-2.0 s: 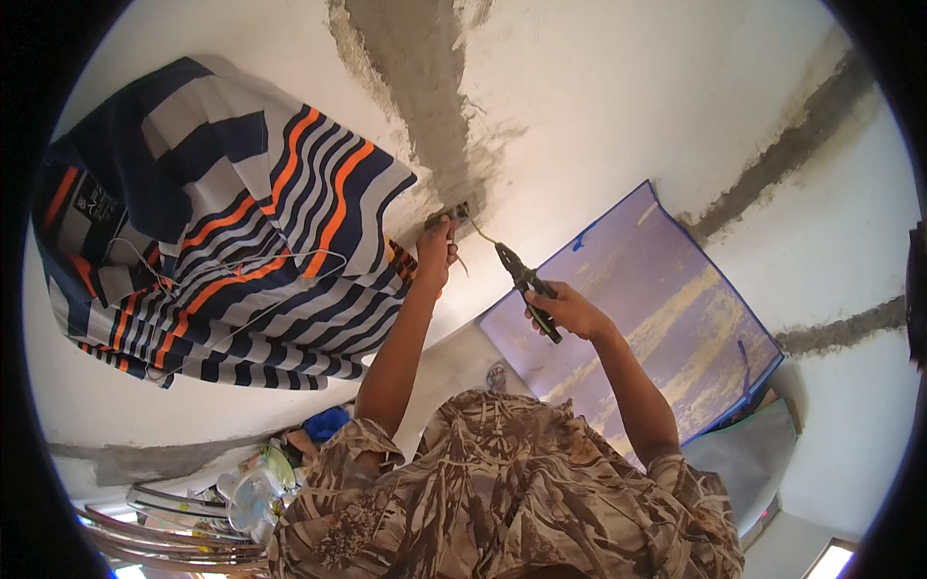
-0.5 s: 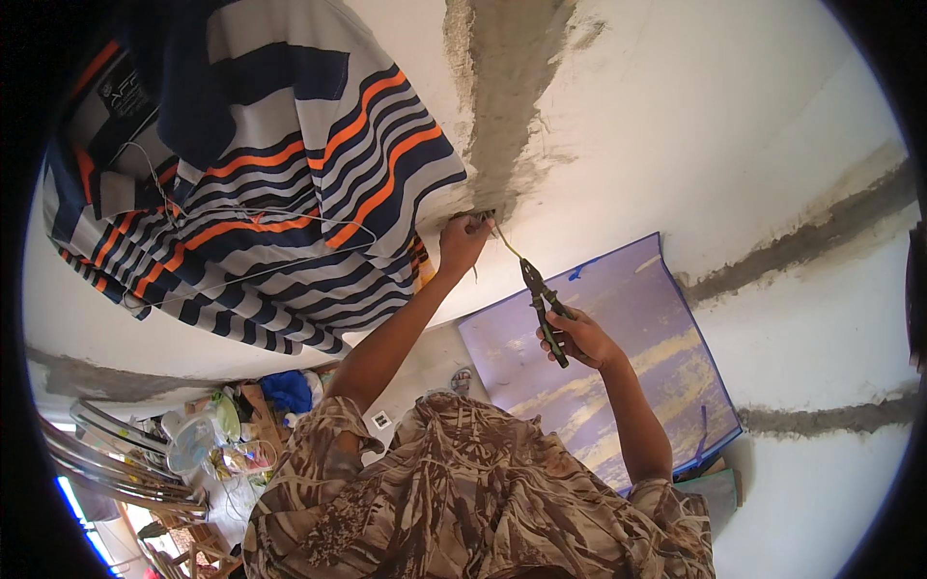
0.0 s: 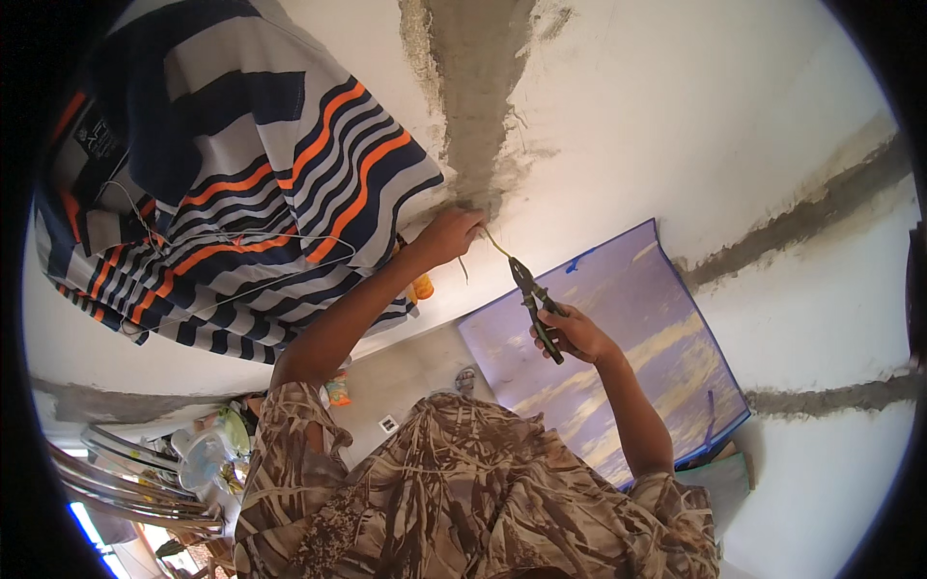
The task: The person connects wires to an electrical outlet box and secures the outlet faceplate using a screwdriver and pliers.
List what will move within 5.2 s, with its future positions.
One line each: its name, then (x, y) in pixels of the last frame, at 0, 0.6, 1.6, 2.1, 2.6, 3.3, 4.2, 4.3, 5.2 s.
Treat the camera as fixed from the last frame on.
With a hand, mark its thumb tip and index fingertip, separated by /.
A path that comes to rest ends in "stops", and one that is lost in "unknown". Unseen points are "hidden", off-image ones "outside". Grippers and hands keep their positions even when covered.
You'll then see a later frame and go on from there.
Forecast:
black and green pliers: (535, 301) (539, 297) (564, 268) (509, 255) (501, 245) (507, 245) (497, 236) stops
yellow wire: (492, 240) (495, 241) (512, 226) (516, 215) (509, 217) (496, 220) (493, 215) (493, 217) (482, 216)
left hand: (481, 229)/(479, 227) (484, 230)/(485, 227) (492, 224)/(485, 222) (496, 218)/(489, 216) (495, 220)/(486, 219) (494, 223)/(488, 218) (493, 218)/(487, 215) (494, 217)/(487, 216) (478, 209)/(474, 219)
right hand: (540, 313)/(538, 318) (548, 308)/(544, 314) (570, 279)/(565, 282) (500, 269)/(503, 271) (492, 257)/(499, 257) (498, 252)/(498, 265) (490, 249)/(498, 252) stops

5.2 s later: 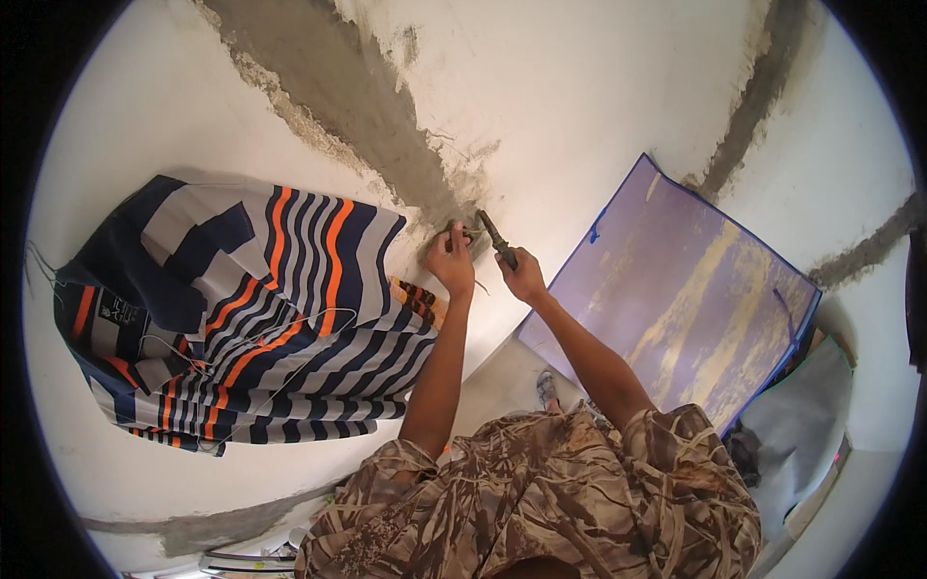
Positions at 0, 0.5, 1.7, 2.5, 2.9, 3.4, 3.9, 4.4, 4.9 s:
black and green pliers: (498, 242) (501, 239) (557, 265) (502, 341) (503, 329) (532, 321) (531, 322) (539, 318) (547, 311)
pale brownish wire: (479, 285) (479, 285) (479, 285) (479, 285) (479, 285) (483, 269) (479, 266) (469, 260) (462, 261)
left hand: (463, 227)/(465, 238) (501, 249)/(476, 225) (478, 254)/(467, 241) (451, 329)/(458, 339) (453, 339)/(461, 345) (468, 265)/(479, 263) (476, 256)/(482, 256) (471, 253)/(473, 254) (480, 258)/(477, 248)
right hand: (498, 256)/(506, 260) (504, 251)/(516, 255) (546, 269)/(549, 282) (517, 347)/(509, 356) (507, 333)/(501, 344) (542, 323)/(536, 335) (540, 329)/(534, 340) (549, 325)/(539, 333) (559, 315)/(550, 325)

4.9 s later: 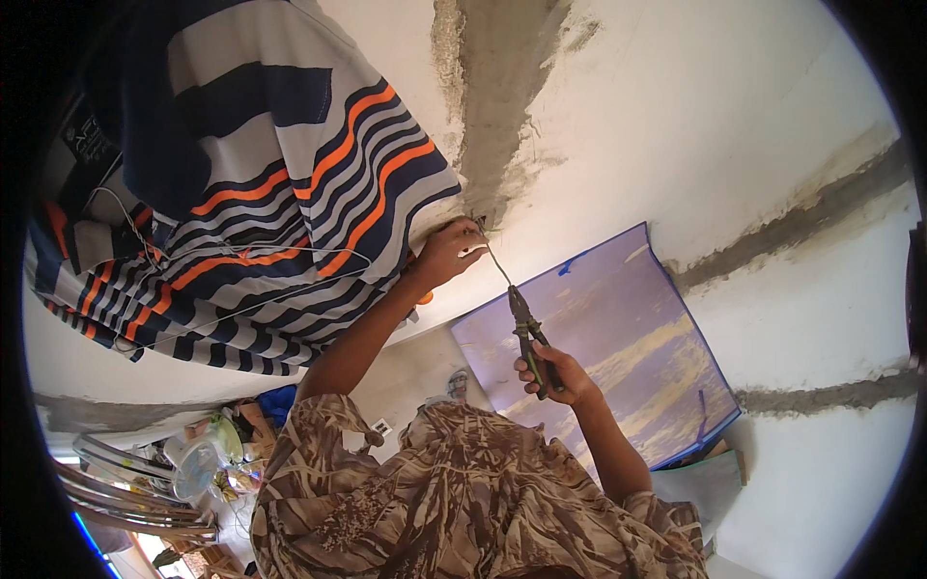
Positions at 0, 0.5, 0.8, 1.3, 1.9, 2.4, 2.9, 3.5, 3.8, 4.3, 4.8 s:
black and green pliers: (527, 331) (550, 317) (533, 325) (498, 267) (495, 260) (490, 278) (472, 318) (477, 276) (474, 266) (474, 255) (473, 253)
pale brownish wire: (494, 258) (508, 256) (513, 247) (512, 239) (508, 239) (482, 244) (477, 228) stops
left hand: (483, 252)/(485, 241) (492, 250)/(489, 234) (492, 247)/(486, 238) (489, 241)/(482, 237) (479, 241)/(486, 230) (473, 235)/(485, 222) (469, 242)/(477, 227) (458, 236)/(462, 225) stops
right hand: (538, 341)/(523, 346) (562, 327)/(553, 337) (526, 343)/(523, 342) (485, 284)/(493, 283) (484, 268)/(484, 280) (481, 279)/(473, 293) (462, 328)/(463, 335) (466, 288)/(468, 292) (460, 278)/(464, 282) (460, 268)/(469, 263) (459, 267)/(469, 264)

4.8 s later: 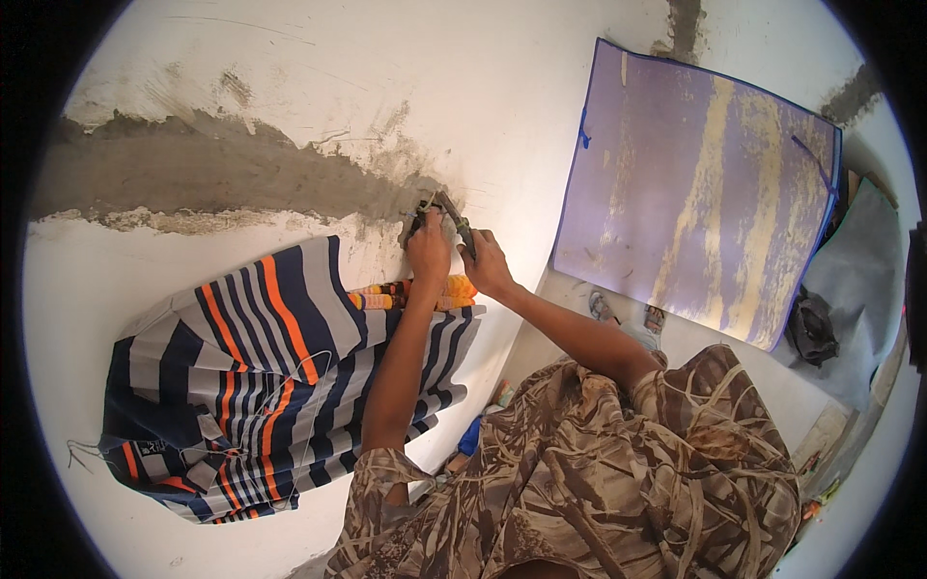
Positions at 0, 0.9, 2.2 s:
black and green pliers: (462, 226) (464, 223) (517, 228)
right hand: (462, 247)/(469, 235) (463, 236)/(477, 242) (507, 225)/(499, 245)

